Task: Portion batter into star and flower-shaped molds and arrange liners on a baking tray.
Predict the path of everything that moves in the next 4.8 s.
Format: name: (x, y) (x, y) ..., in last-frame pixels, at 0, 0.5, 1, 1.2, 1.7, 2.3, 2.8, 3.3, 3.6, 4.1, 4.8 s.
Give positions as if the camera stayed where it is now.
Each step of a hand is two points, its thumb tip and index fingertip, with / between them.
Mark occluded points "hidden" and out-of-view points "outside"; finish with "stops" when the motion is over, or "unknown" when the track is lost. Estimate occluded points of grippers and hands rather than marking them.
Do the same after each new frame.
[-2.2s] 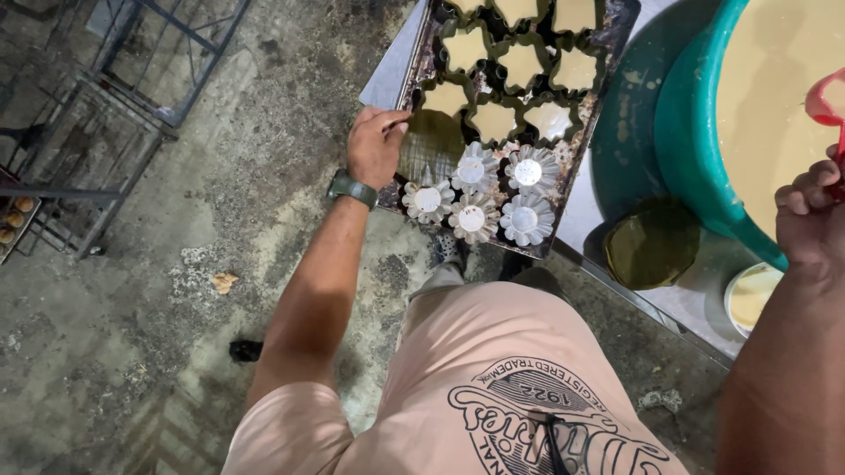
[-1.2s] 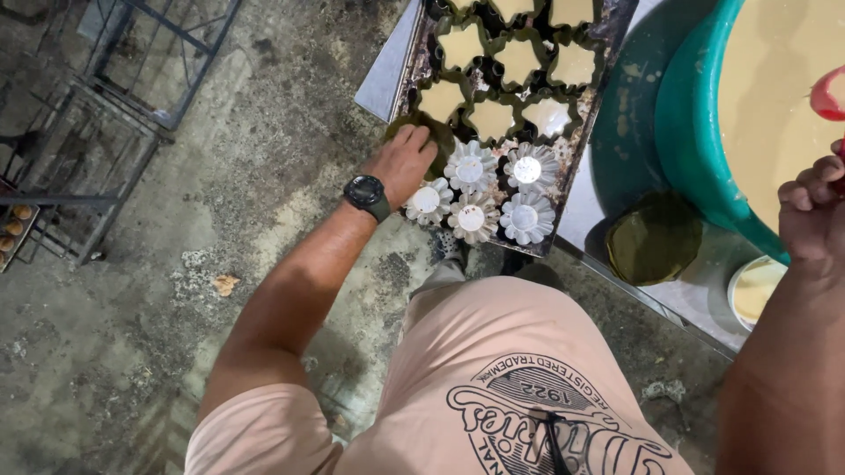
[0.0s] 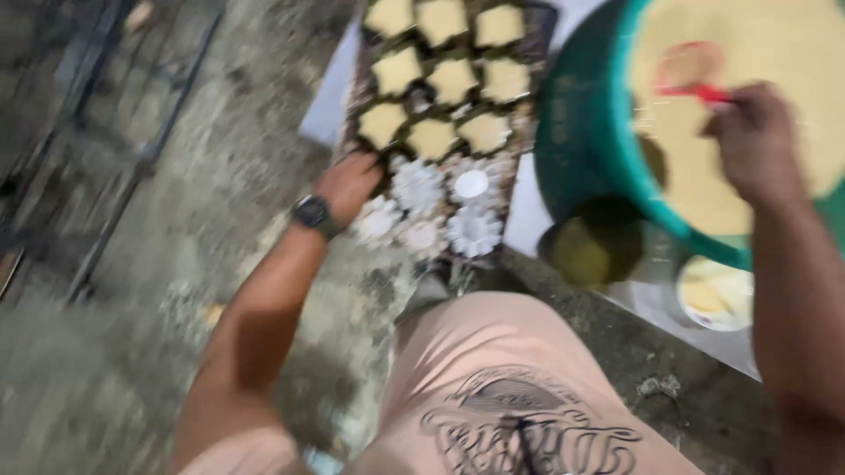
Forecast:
red plastic measuring scoop: (691, 71) (609, 118) (657, 107) (628, 107) (412, 154) (399, 120) (402, 131) (399, 130) (530, 75) outside (817, 108)
round green banana leaf liner: (597, 243) (597, 243) (597, 243) (597, 243) (597, 243) (597, 243) (597, 243) (597, 243) (597, 243) (587, 234) (548, 226)
left hand: (366, 185)/(374, 178) (348, 192)/(359, 180) (379, 199)/(370, 193) (405, 197)/(389, 179) (419, 191)/(379, 134) (438, 251)/(387, 176) (432, 240)/(375, 176) (397, 264)/(331, 236) (456, 260)/(454, 227) (535, 250)/(533, 218) (491, 195)/(483, 175)
right hand: (723, 110)/(718, 112) (642, 129)/(637, 130) (691, 142)/(684, 147) (666, 141)/(656, 149) (457, 178)/(447, 164) (461, 155)/(445, 137) (459, 163)/(450, 148) (434, 146)/(434, 153) (561, 84)/(565, 96) outside outside/(836, 166)

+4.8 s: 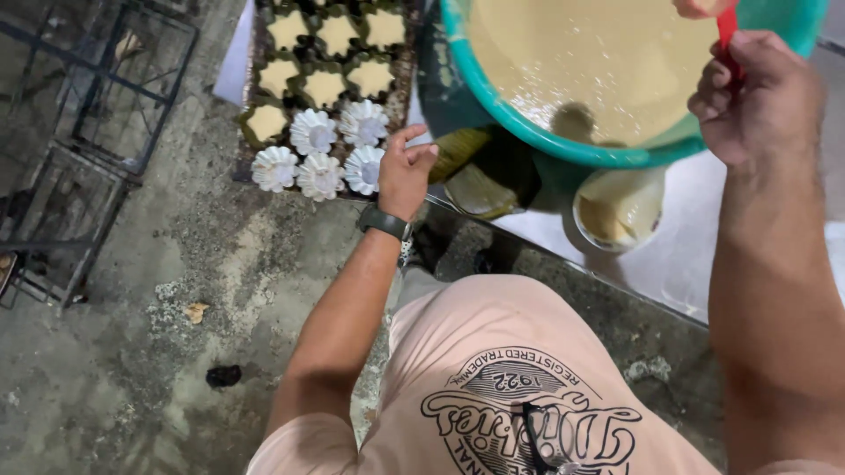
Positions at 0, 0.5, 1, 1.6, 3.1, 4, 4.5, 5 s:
red plastic measuring scoop: (708, 8) outside outside (713, 3) (585, 68) (383, 132) (373, 112) (423, 90)
round green banana leaf liner: (456, 152) (333, 94) (355, 129) (357, 133) (367, 154) (344, 136) stops
round green banana leaf liner: (491, 178) (491, 178) (491, 178) (491, 178) (491, 178) (491, 178) (491, 178) (513, 172)
left hand: (431, 149)/(422, 132) (335, 124)/(335, 108) (394, 181)/(394, 166) (381, 168)/(391, 149) (376, 178)/(383, 169) (416, 171)/(368, 118) (411, 227)/(343, 163) (415, 225)/(338, 167)
right hand: (746, 45)/(737, 62) (773, 45)/(761, 63) (752, 68)/(741, 82) (742, 65)/(731, 80) (629, 87)/(622, 93) (441, 156)/(419, 140) (434, 142)/(411, 125) (465, 114)/(470, 122)

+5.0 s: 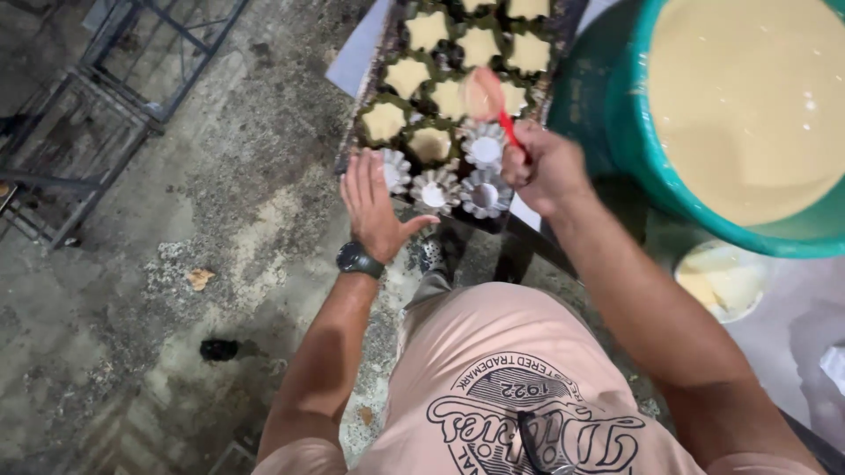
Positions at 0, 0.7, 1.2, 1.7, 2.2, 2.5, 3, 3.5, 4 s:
red plastic measuring scoop: (483, 95) (753, 93) (753, 91) (758, 79) (753, 55) (745, 59) (747, 62) (675, 82) (609, 99)
round green banana leaf liner: (598, 199) (594, 194) (593, 202) (550, 170) (462, 103) (465, 116) (475, 126) (474, 125) (471, 138)
left hand: (439, 228)/(373, 155) (544, 236)/(542, 191) (537, 232)/(537, 199) (500, 163)/(494, 156) (439, 131)/(454, 117) (466, 167)/(461, 140) (453, 157)/(470, 133) (455, 162)/(472, 147) (446, 170)/(465, 154)
right hand: (521, 128)/(524, 137) (798, 120)/(796, 127) (794, 124)/(783, 132) (796, 120)/(789, 127) (784, 113)/(777, 121) (776, 118)/(774, 121) (777, 118)/(774, 123) (725, 103)/(719, 113) (652, 112)/(638, 102)

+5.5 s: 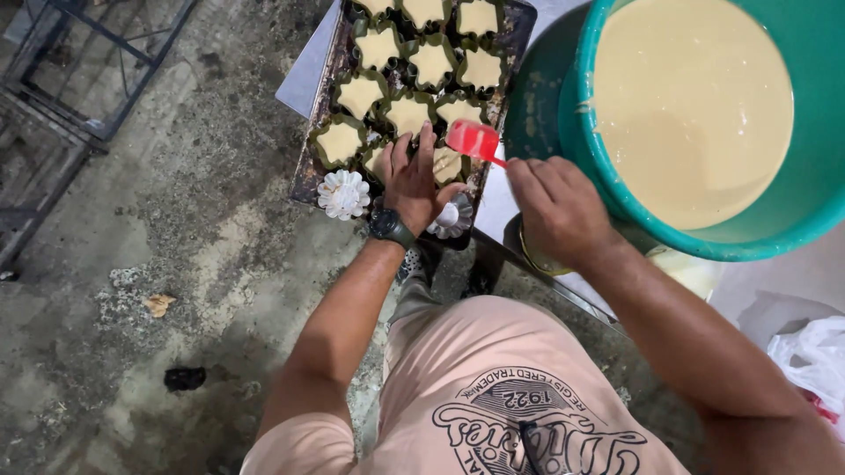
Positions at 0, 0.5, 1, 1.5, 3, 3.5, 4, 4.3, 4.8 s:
red plastic measuring scoop: (473, 139) (476, 117) (462, 116) (458, 109) (732, 48) (728, 58) (724, 67) (722, 72) (599, 88)
round green banana leaf liner: (539, 253) (539, 253) (558, 252) (568, 252) (342, 193) (365, 201) (366, 204) (354, 206) (342, 198)
left hand: (463, 191)/(427, 126) (451, 243)/(378, 175) (522, 262)/(526, 226) (545, 255)/(540, 233) (363, 219)/(370, 195) (368, 207)/(373, 184) (375, 203)/(380, 192) (365, 212)/(375, 200) (334, 204)/(333, 194)
right hand: (525, 190)/(512, 165) (538, 168)/(525, 140) (514, 170)/(504, 133) (505, 157)/(495, 127) (763, 119)/(756, 126) unknown

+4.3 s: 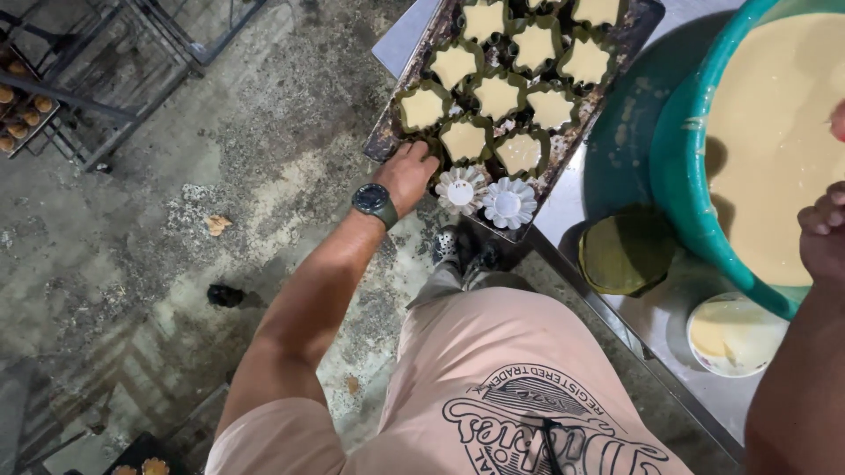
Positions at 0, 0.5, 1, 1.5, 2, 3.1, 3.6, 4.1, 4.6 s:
red plastic measuring scoop: (838, 121) (694, 105) (697, 139) (649, 145) (448, 152) (462, 109) (477, 115) (538, 109) outside
round green banana leaf liner: (625, 251) (625, 251) (625, 251) (625, 251) (625, 251) (625, 251) (625, 251) (625, 251) (598, 217)
left hand: (421, 175)/(434, 167) (395, 161)/(396, 152) (394, 167)/(407, 160) (432, 189)/(419, 175) (449, 190)/(422, 127) (465, 190)/(424, 106) (400, 194)/(335, 129) (452, 204)/(448, 200) (559, 253)/(571, 211)
right hand: outside/(843, 207) (724, 138)/(719, 126) (733, 167)/(721, 171) (690, 181)/(679, 183) (494, 188)/(483, 172) (511, 160)/(500, 135) (517, 162)/(510, 143) (561, 160)/(560, 165) outside

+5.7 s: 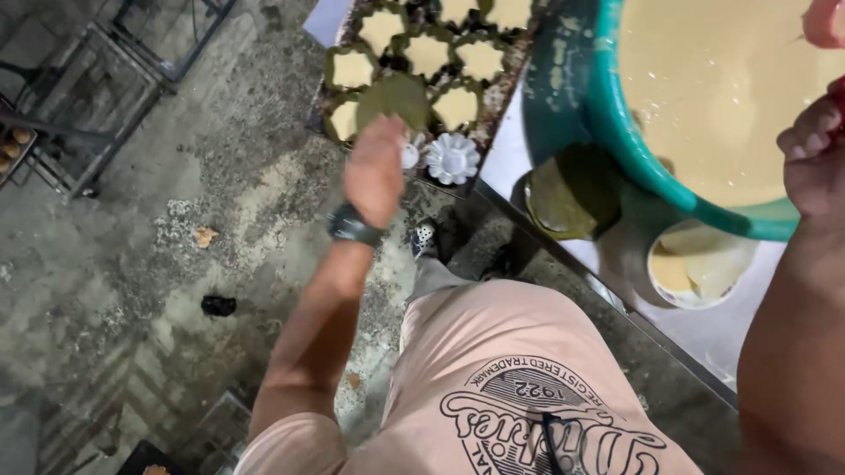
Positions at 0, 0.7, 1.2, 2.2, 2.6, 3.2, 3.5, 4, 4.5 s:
red plastic measuring scoop: (826, 22) (818, 32) (808, 32) (654, 90) (670, 77) (452, 146) (451, 128) (448, 118) (495, 108)
round green banana leaf liner: (393, 106) (429, 149) (424, 151) (423, 160) (425, 159) (436, 155) stops
left hand: (393, 146)/(399, 124) (425, 173)/(438, 151) (423, 179)/(439, 168) (416, 177)/(424, 170) (439, 182)/(427, 171) (463, 191)/(418, 126) (459, 194)/(404, 130) (460, 186)/(417, 125) (451, 179)/(416, 119)
right hand: outside/(835, 118) outside/(821, 120) (834, 103)/(814, 119) (700, 106)/(689, 113) (716, 107)/(704, 112) (492, 159)/(492, 151) (500, 160)/(494, 144) (497, 152)/(488, 136) (541, 138)/(538, 145)

